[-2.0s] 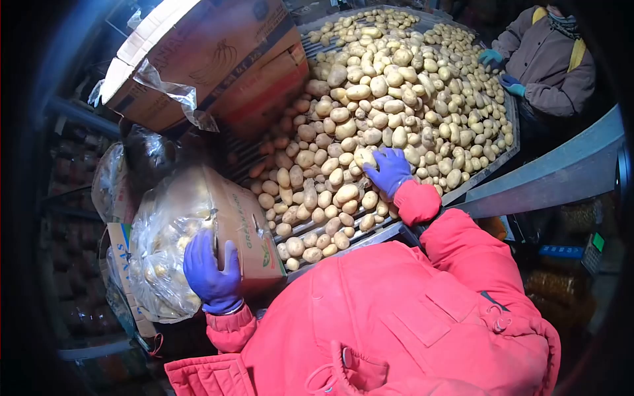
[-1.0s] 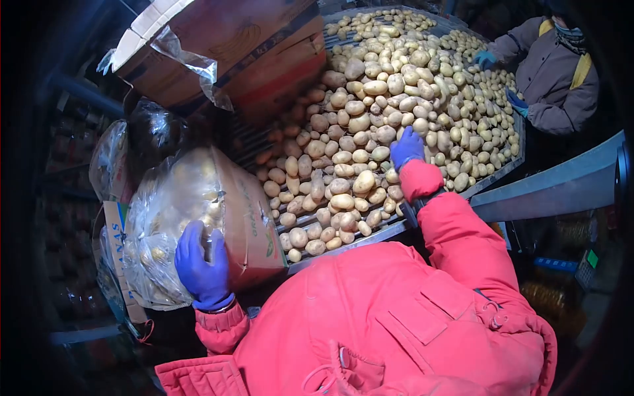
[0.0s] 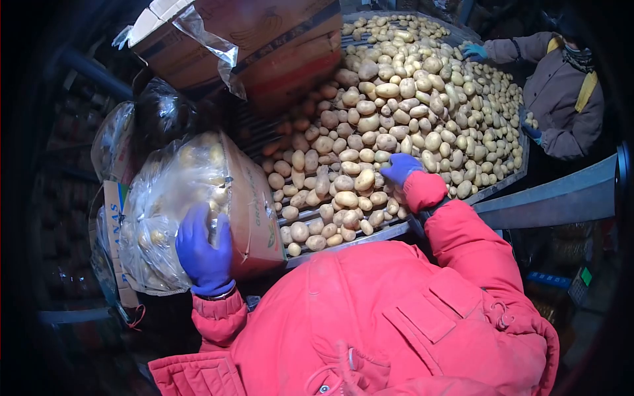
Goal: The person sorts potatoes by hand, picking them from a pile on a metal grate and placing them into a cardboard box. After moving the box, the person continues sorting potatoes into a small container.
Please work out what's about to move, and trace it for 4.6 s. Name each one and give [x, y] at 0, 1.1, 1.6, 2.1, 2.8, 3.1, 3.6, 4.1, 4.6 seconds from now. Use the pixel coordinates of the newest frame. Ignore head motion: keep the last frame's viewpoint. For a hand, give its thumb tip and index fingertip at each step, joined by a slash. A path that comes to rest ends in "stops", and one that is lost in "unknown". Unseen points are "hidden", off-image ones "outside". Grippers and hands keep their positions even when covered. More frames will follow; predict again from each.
handful of small potatoes: [388, 168] [400, 178] [388, 174] [385, 169] [350, 169] [428, 202] [441, 331] [433, 299] hidden
left hand: [219, 220]/[204, 207] [222, 217]/[204, 204] [222, 218]/[204, 205] [221, 218]/[204, 204] [222, 219]/[204, 205] [230, 225]/[212, 208] [236, 227]/[219, 205] stops
right hand: [382, 173]/[391, 168] [391, 176]/[395, 165] [385, 167]/[383, 165] [378, 167]/[380, 165] [348, 166]/[349, 167] [427, 194]/[425, 199] [436, 324]/[436, 323] [438, 296]/[440, 302] [407, 208]/[410, 205]

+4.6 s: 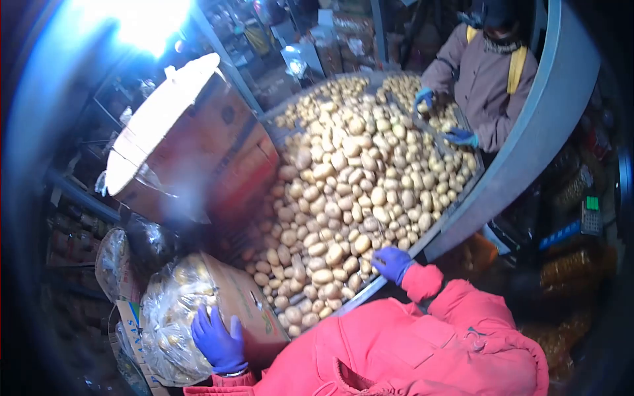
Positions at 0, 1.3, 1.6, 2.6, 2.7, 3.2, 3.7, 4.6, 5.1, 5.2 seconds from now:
handful of greenish-yellow potatoes: hidden hidden hidden [409, 124] [409, 124] [406, 122] [389, 113] [384, 118] [358, 171] [361, 214]
left hand: [234, 322]/[212, 309] [232, 319]/[210, 307] [232, 312]/[210, 299] [230, 309]/[215, 294] [228, 304]/[214, 290] [229, 300]/[216, 287] [232, 300]/[219, 288] [228, 303]/[218, 294] [231, 316]/[212, 308] [233, 317]/[214, 309]
right hand: [373, 263]/[376, 259] [350, 175]/[362, 157] [346, 170]/[358, 150] [357, 128]/[366, 111] [358, 123]/[367, 108] [408, 127]/[411, 120] [391, 120]/[393, 116] [386, 118]/[384, 115] [358, 173]/[359, 155] [360, 209]/[355, 195]

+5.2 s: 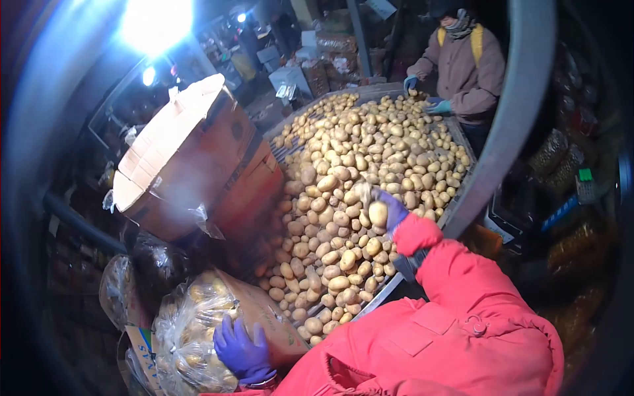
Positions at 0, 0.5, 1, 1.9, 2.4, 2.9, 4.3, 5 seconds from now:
handful of greenish-yellow potatoes: [375, 208] [488, 330] [479, 342] hidden hidden hidden hidden hidden
left hand: [257, 328]/[236, 322] [265, 332]/[239, 326] [264, 332]/[238, 326] [258, 328]/[241, 327] [252, 327]/[242, 330] [249, 309]/[242, 310] [243, 320]/[241, 327] [243, 320]/[241, 326]
right hand: [370, 209]/[364, 197] [485, 318]/[482, 318] [482, 331]/[478, 333] [473, 240]/[474, 245] [456, 194]/[457, 198] [437, 189]/[444, 190] stops

